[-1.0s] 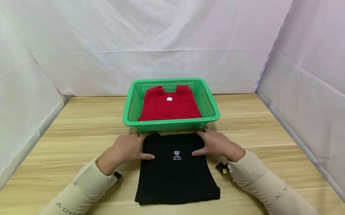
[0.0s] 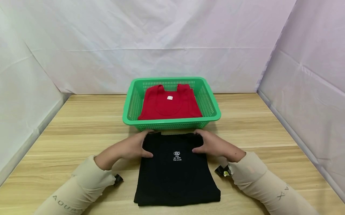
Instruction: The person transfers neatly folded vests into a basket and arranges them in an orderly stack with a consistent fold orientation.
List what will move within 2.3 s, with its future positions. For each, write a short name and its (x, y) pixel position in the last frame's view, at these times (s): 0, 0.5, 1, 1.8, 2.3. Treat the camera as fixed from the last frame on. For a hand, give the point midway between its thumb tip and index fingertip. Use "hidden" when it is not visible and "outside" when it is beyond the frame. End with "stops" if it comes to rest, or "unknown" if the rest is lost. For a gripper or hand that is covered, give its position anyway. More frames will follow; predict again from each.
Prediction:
folded black vest with white logo: (177, 169) (177, 170) (176, 174) (178, 173) (184, 143)
left hand: (154, 144) (155, 148) (159, 154) (158, 165) (159, 129)
right hand: (192, 144) (187, 147) (186, 154) (196, 161) (204, 124)

